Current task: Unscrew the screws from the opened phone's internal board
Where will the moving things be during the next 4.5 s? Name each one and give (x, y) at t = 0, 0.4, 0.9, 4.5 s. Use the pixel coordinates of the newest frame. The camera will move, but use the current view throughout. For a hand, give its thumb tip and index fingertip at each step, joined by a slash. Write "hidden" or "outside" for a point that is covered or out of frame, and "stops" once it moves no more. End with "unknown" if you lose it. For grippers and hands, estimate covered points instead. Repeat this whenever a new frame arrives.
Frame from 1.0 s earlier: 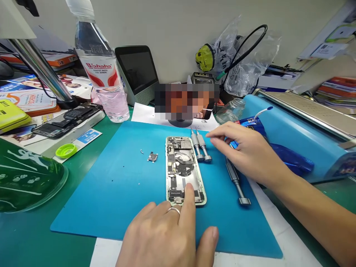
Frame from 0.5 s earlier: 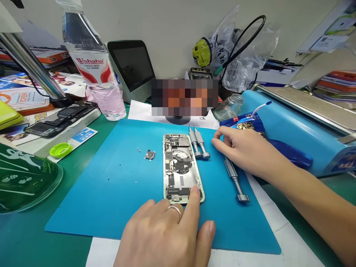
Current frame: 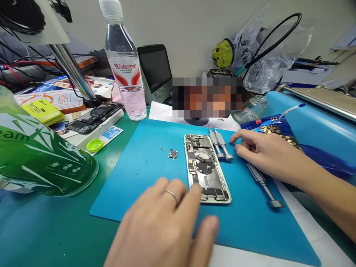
small square metal phone component: (173, 154) (173, 154) (173, 154) (203, 158)
right hand: (235, 144)/(229, 145) (231, 142)/(225, 142) (232, 143)/(223, 142) (215, 163)/(207, 161)

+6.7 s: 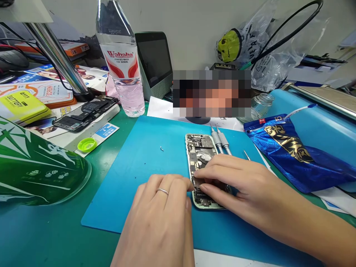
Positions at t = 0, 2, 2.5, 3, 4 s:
left hand: (179, 198)/(186, 191) (175, 205)/(197, 191) unknown

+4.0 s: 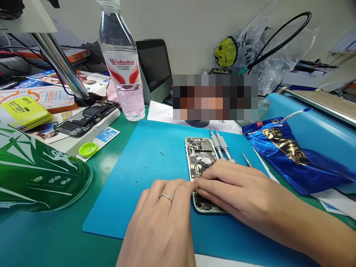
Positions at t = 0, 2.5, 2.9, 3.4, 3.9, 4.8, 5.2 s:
dark gray ribbed precision screwdriver: hidden (259, 183) (259, 183) (259, 183) (252, 177) (235, 143) (235, 143)
left hand: (178, 210)/(197, 190) (226, 248)/outside (228, 245)/outside (225, 247)/outside (223, 245)/outside (221, 244)/outside (222, 244)/outside
right hand: (203, 187)/(196, 190) (266, 137)/(263, 157) (286, 190)/(259, 188) (278, 212)/(251, 196) (270, 213)/(247, 196) (231, 164)/(220, 157) (234, 163)/(223, 157)

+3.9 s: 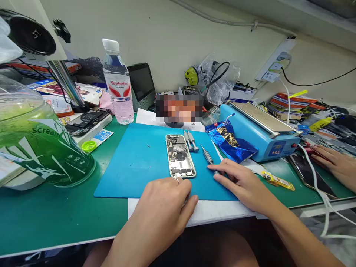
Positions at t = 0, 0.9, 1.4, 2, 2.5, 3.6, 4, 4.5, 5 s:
silver precision screwdriver with light grip: (192, 140) (192, 140) (192, 139) (192, 142) (194, 140) (182, 147) (182, 147) (180, 154) (182, 144)
dark gray ribbed precision screwdriver: (208, 156) (199, 137) stops
left hand: (188, 193)/(183, 205) (186, 192)/(185, 206) (187, 192)/(185, 208) (186, 192)/(188, 206) (184, 196)/(187, 205) (182, 182)/(187, 190) (185, 184)/(188, 199) (182, 184)/(186, 197) (180, 180)/(187, 181)
right hand: (213, 172)/(205, 168) (195, 149)/(190, 146) (197, 148)/(191, 146) (199, 147)/(191, 148) (202, 146)/(194, 146) (201, 154)/(199, 155) (194, 148)/(185, 147) (183, 150)/(182, 158) (185, 144)/(177, 145)

